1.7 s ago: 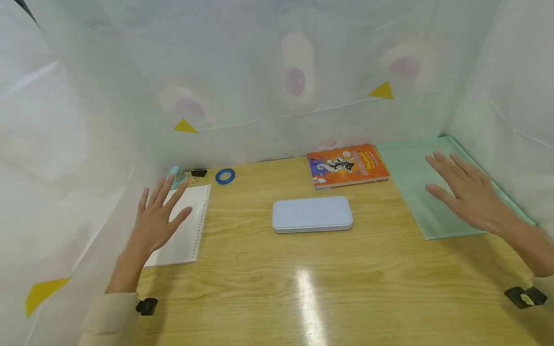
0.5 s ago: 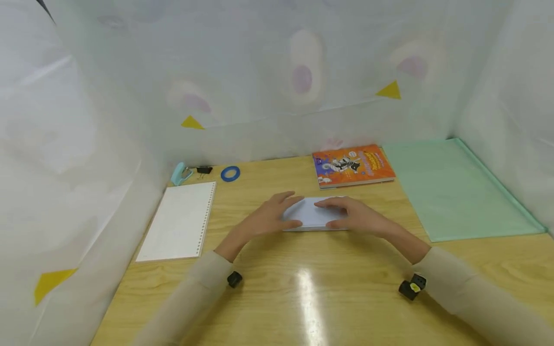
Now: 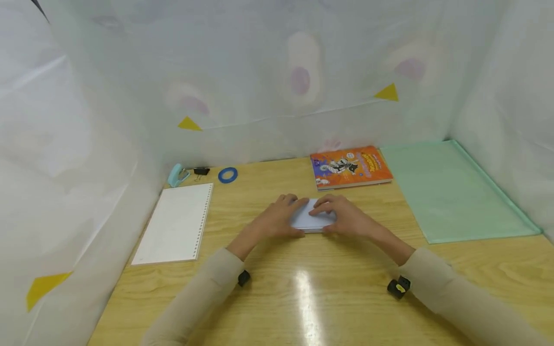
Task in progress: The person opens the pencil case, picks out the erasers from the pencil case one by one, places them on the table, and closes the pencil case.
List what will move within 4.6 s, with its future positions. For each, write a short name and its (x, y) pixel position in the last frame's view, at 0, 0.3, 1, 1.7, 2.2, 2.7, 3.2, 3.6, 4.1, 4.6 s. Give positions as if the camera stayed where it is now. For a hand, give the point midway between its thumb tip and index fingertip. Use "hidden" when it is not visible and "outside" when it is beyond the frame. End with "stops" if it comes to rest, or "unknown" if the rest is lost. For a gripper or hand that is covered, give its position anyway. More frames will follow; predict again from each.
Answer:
light blue pencil case: (313, 215) (313, 214) (310, 204) (313, 207) (318, 212) (314, 213) (312, 202) stops
left hand: (310, 216) (309, 215) (305, 200) (305, 206) (305, 210) (282, 210) (285, 215) stops
right hand: (319, 223) (318, 220) (313, 205) (318, 210) (336, 213) (344, 198) (345, 173) (345, 179) (345, 189) (336, 205)

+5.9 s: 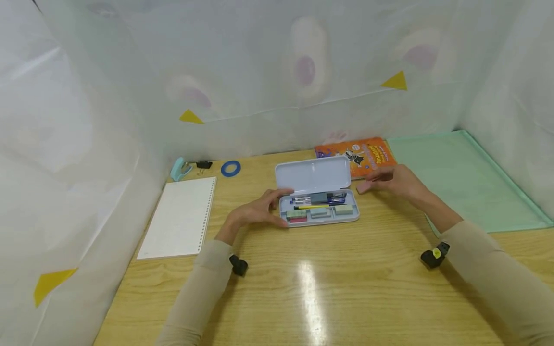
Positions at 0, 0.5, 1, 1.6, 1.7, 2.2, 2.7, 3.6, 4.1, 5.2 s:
dark teal eraser: (319, 197) (319, 197) (319, 197) (318, 198) (319, 198) (320, 196) (348, 186) (387, 184) stops
right hand: (369, 182) (381, 176) (349, 185) (323, 197) (323, 198) (326, 197) (352, 185) (395, 180) (404, 177) (347, 209)

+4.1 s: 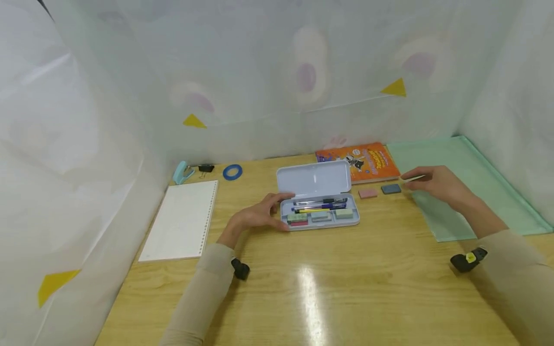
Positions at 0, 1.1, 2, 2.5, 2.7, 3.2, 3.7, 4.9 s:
pale greenish-white eraser: (343, 212) (343, 211) (369, 195) (368, 201) stops
right hand: (405, 181) (348, 212) (373, 194) (374, 197) (377, 197) (375, 199) (351, 216) (348, 217)

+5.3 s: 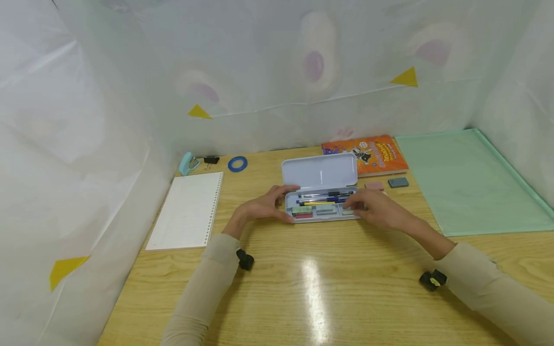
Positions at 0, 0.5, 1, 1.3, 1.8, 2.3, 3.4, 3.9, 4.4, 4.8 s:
pale greenish-white eraser: (350, 206) (364, 195) (399, 186) (401, 190) stops
light blue eraser: (325, 208) (325, 208) (325, 208) (325, 208) (325, 208) (325, 208) (323, 208) (327, 206) (365, 197) (377, 198)
right hand: (352, 211) (364, 189) (400, 184) (406, 187) (404, 188) (416, 185) (329, 207) (332, 206) (369, 194) (385, 194)

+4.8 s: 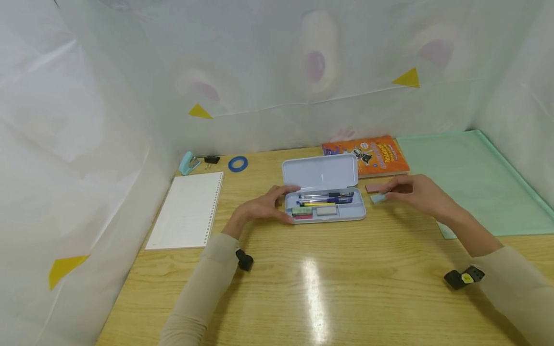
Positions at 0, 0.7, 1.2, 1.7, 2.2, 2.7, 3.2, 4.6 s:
long white eraser: (326, 210) (326, 210) (326, 210) (326, 210) (326, 212) (326, 214) (327, 212) (407, 199)
right hand: (386, 195) (390, 201) (383, 199) (337, 211) (329, 214) (332, 214) (330, 210) (414, 196)

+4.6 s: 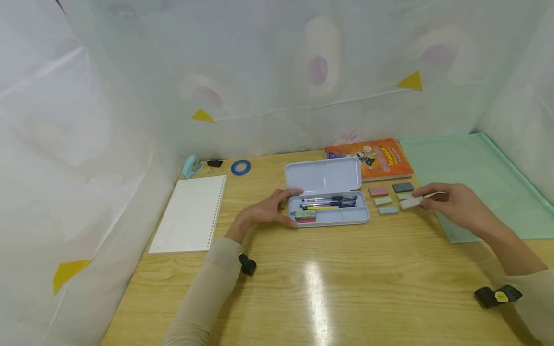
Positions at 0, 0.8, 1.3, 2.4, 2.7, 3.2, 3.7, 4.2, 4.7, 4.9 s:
green patterned eraser: (305, 214) (305, 214) (305, 214) (305, 215) (305, 216) (324, 209) (370, 201) (390, 216) stops
right hand: (418, 199) (429, 199) (399, 202) (311, 216) (312, 216) (332, 207) (378, 200) (399, 213) (400, 214) (405, 213)

